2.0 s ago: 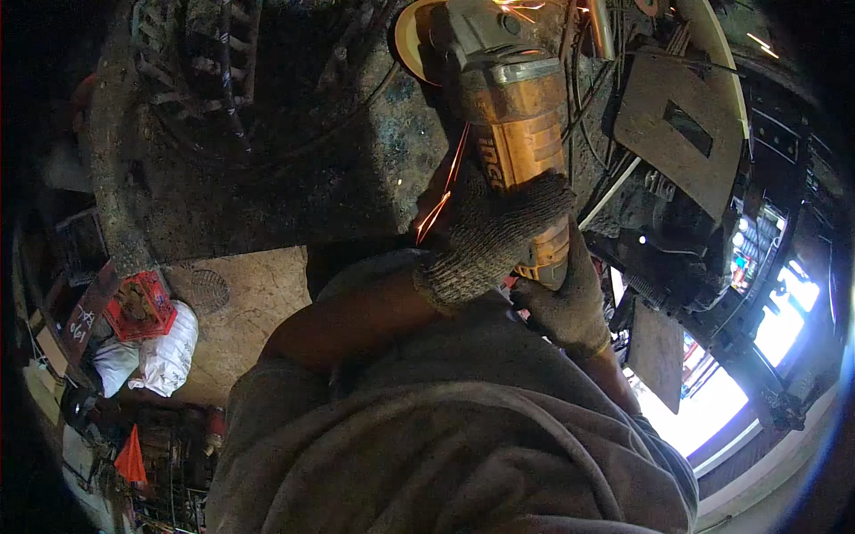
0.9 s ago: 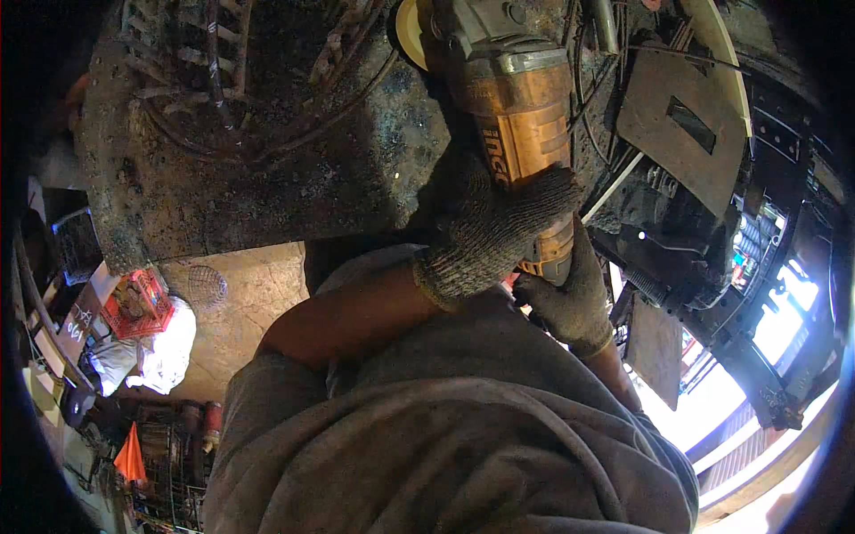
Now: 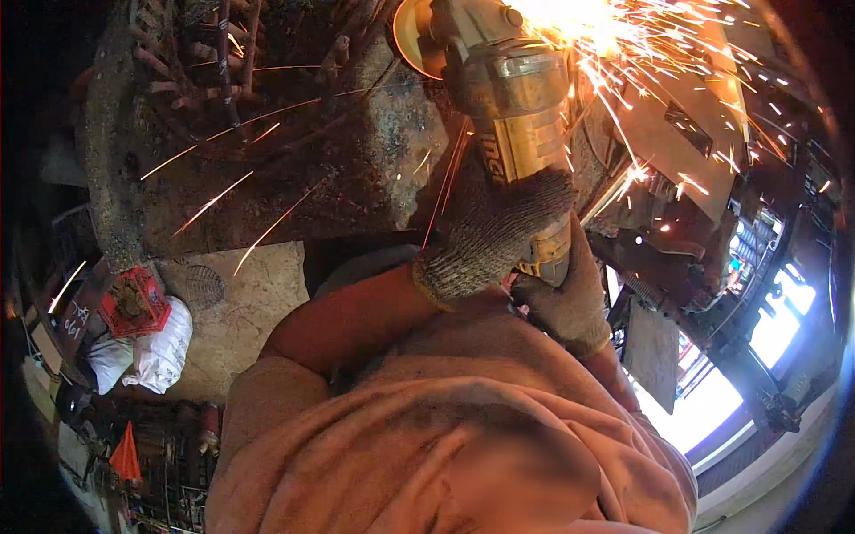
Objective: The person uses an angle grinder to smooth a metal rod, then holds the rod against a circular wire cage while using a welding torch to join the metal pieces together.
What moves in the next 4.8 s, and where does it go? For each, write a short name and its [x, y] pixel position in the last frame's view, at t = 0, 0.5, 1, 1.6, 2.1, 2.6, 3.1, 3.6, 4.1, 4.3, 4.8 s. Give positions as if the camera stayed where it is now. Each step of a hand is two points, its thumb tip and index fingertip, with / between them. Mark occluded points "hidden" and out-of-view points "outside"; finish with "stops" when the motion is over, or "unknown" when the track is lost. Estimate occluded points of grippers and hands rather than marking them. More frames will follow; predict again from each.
orange angle grinder: [517, 120] [514, 118] [511, 116] [511, 115] [511, 116] [519, 115] [525, 120] [563, 136] [597, 133] [594, 118] [545, 82]
left hand: [564, 176]/[543, 155] [569, 182]/[551, 158] [557, 174]/[542, 154] [562, 183]/[550, 158] [557, 186]/[543, 159] [567, 186]/[545, 153] [571, 188]/[545, 157] [607, 213]/[588, 178] [639, 213]/[625, 185] [635, 205]/[610, 167] [441, 266]/[424, 241]
right hand: [512, 275]/[556, 200] [518, 273]/[549, 208] [507, 267]/[548, 194] [511, 268]/[545, 198] [510, 262]/[550, 197] [509, 265]/[555, 194] [504, 265]/[552, 201] [518, 284]/[566, 217] [519, 280]/[579, 223] [524, 265]/[554, 230] [525, 178]/[507, 161]

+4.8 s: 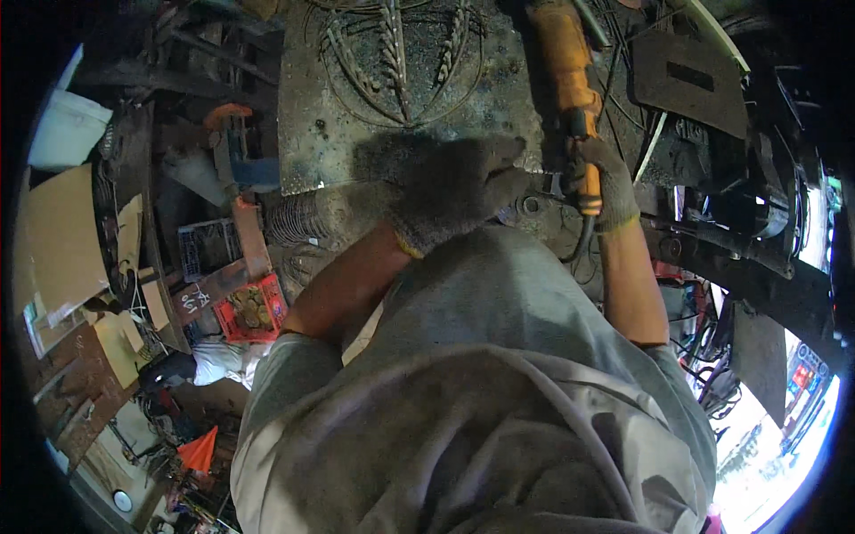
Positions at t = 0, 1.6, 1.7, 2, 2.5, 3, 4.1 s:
orange angle grinder: [569, 73] [552, 42] [556, 39] [557, 26] [560, 57] stops
circular wire cage with pegs: [398, 56] [416, 53] [419, 50] [407, 49] [415, 52] [393, 69] [411, 61]
left hand: [524, 179]/[512, 170] [370, 6]/outside [371, 7]/outside outside [392, 61]/[383, 30] [411, 8]/outside [427, 1]/outside
right hand: [580, 141]/[568, 137] [549, 111]/[569, 122] [550, 109]/[571, 119] [547, 97]/[576, 101] [540, 124]/[569, 100] [538, 129]/[577, 99] [538, 129]/[564, 99]

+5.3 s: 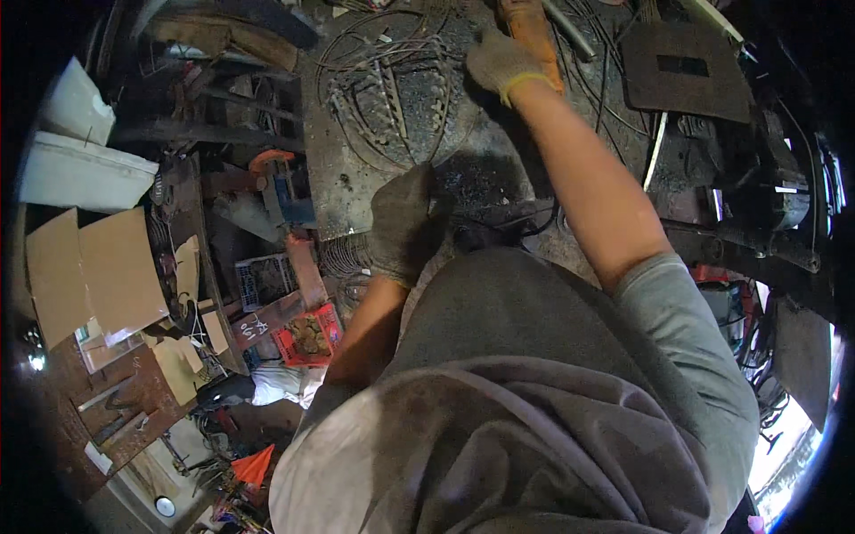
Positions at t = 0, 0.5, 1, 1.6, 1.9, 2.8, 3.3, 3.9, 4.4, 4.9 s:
short metal rod: hidden hidden hidden hidden hidden [465, 79] hidden hidden [420, 174] [394, 205]
left hand: [446, 198]/[432, 175] [447, 199]/[436, 175] [451, 202]/[437, 179] [452, 202]/[439, 178] [453, 202]/[440, 177] [452, 200]/[439, 176] [444, 193]/[442, 175] [441, 199]/[430, 185] [424, 197]/[418, 182] [387, 221]/[389, 206]
right hand: [475, 52]/[486, 39] [480, 53]/[486, 50] [487, 61]/[495, 56] [505, 64]/[510, 49] [499, 73]/[503, 68] [481, 92]/[486, 64] [466, 174]/[459, 149] [462, 187]/[455, 159] [466, 170]/[464, 148] [490, 153]/[501, 140]

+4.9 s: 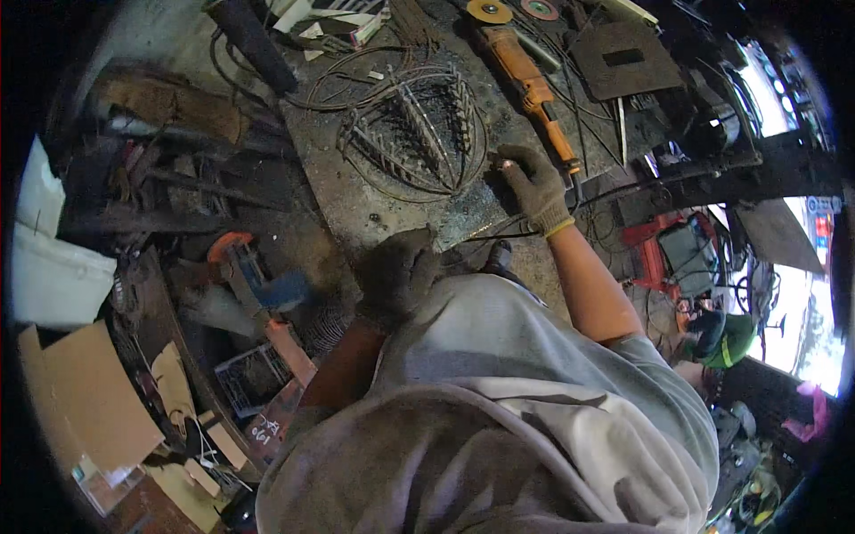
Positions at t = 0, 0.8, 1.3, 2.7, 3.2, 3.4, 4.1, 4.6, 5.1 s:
circular wire cage with pegs: [414, 133] [414, 133] [414, 133] [414, 133] [414, 133] [414, 133] [409, 129] [411, 115] [449, 179]
left hand: [428, 251]/[425, 235] [427, 252]/[426, 236] [427, 249]/[425, 235] [419, 241]/[415, 233] [428, 242]/[421, 229] [428, 240]/[421, 231] [374, 110]/[350, 76] [378, 78]/[361, 48] [421, 159]/[405, 116]
right hand: [504, 164]/[504, 152] [502, 164]/[505, 152] [494, 167]/[498, 153] [486, 182]/[483, 163] [486, 182]/[483, 164] [486, 182]/[483, 164] [467, 159]/[467, 157] [463, 148]/[463, 147] [508, 222]/[495, 223]

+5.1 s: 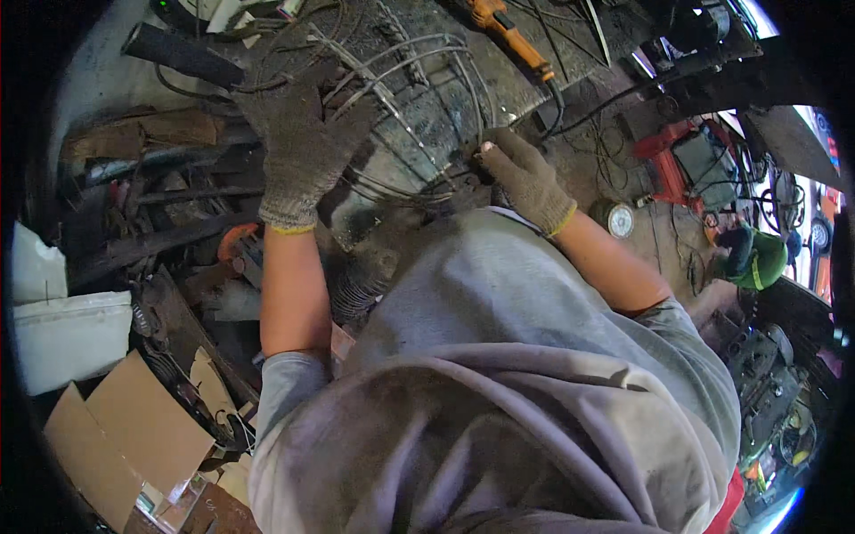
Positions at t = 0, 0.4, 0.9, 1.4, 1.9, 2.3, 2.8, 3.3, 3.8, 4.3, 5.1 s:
short metal rod: hidden hidden hidden [393, 209] [438, 195] [438, 196] [437, 196] [439, 192] [441, 193] [447, 193] [451, 193]
left hand: [362, 100]/[335, 65] [358, 100]/[328, 77] [333, 105]/[308, 94] [401, 176]/[373, 169] [439, 205]/[421, 193] [440, 203]/[422, 195] [442, 201]/[422, 199] [443, 201]/[421, 195] [445, 202]/[419, 191] [457, 195]/[428, 170] [449, 201]/[431, 175]
right hand: [479, 144]/[470, 149] [466, 142]/[458, 142] [464, 151]/[449, 155] [469, 140]/[460, 141] [469, 128]/[455, 138] [465, 130]/[452, 133] [468, 130]/[453, 137] [469, 128]/[453, 137] [471, 124]/[454, 136] [466, 129]/[450, 136] [477, 148]/[471, 145]

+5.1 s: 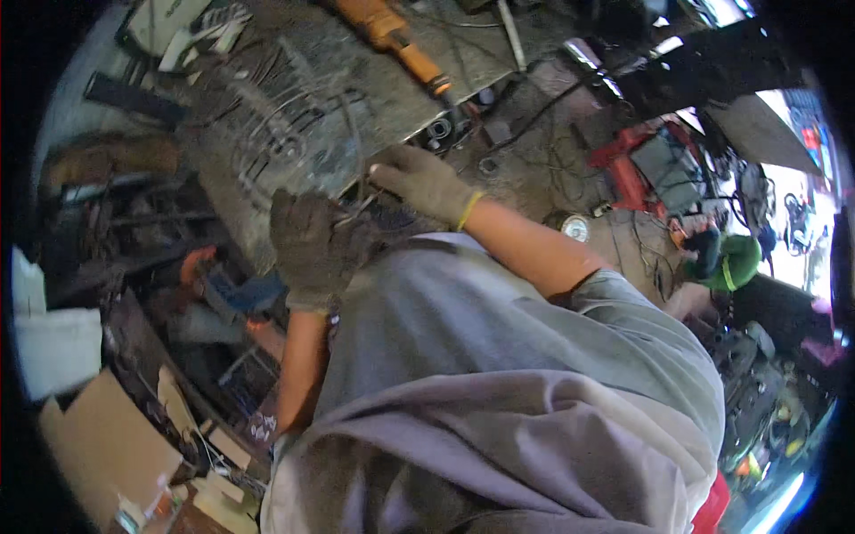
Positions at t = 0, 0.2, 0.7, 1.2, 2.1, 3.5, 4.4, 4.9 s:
circular wire cage with pegs: [301, 140] [308, 141] [307, 134] [302, 144] [310, 133] [316, 143] stops
welding torch (electrode holder): [673, 32] [673, 32] [673, 32] [673, 32] [672, 37] [593, 162] [533, 192] [526, 191]
right hand: [377, 171]/[378, 167] [409, 152]/[407, 148] [509, 101]/[504, 99] [484, 110]/[481, 106] [627, 58]/[642, 70] [566, 206]/[563, 198] [497, 229]/[504, 216] [491, 230]/[496, 220]

